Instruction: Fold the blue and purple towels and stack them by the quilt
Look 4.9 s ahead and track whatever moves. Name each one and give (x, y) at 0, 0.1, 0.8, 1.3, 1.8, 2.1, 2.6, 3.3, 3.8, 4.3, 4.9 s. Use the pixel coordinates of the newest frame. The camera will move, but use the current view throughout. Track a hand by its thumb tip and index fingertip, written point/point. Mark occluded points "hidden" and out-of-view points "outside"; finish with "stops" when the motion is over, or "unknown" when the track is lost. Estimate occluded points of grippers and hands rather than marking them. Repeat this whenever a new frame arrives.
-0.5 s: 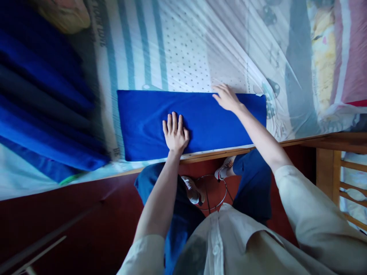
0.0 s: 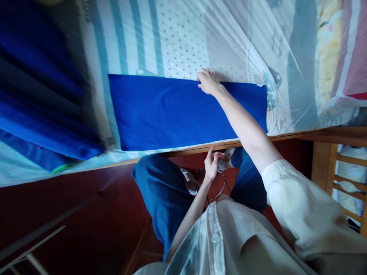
blue towel: (189, 113) (189, 112) (208, 127) hidden hidden hidden hidden hidden (210, 124) (209, 121) (207, 118)
left hand: (218, 150)/(216, 145) (212, 145)/(212, 143) (211, 152)/(210, 156) (111, 220)/(134, 181) unknown
right hand: (190, 81)/(196, 81) (188, 80)/(196, 82) (199, 61)/(204, 69) (303, 33)/(290, 42) unknown

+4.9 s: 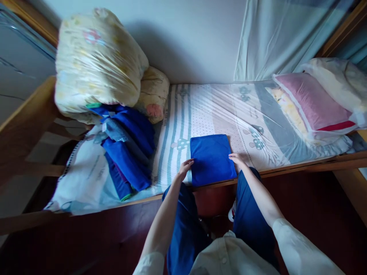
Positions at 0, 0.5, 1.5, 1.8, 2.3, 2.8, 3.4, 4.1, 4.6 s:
left hand: (196, 159)/(195, 159) (192, 144)/(193, 143) (196, 141)/(192, 136) (203, 145)/(199, 138) (204, 154)/(200, 147) (199, 174)/(194, 167) (194, 179)/(193, 181) (192, 182)/(193, 179) (192, 176)/(192, 173)
right hand: (228, 157)/(226, 155) (225, 141)/(224, 139) (219, 138)/(220, 133) (212, 143)/(214, 135) (216, 149)/(219, 140) (228, 164)/(229, 156) (235, 171)/(236, 171) (235, 174)/(233, 172) (232, 170)/(231, 168)

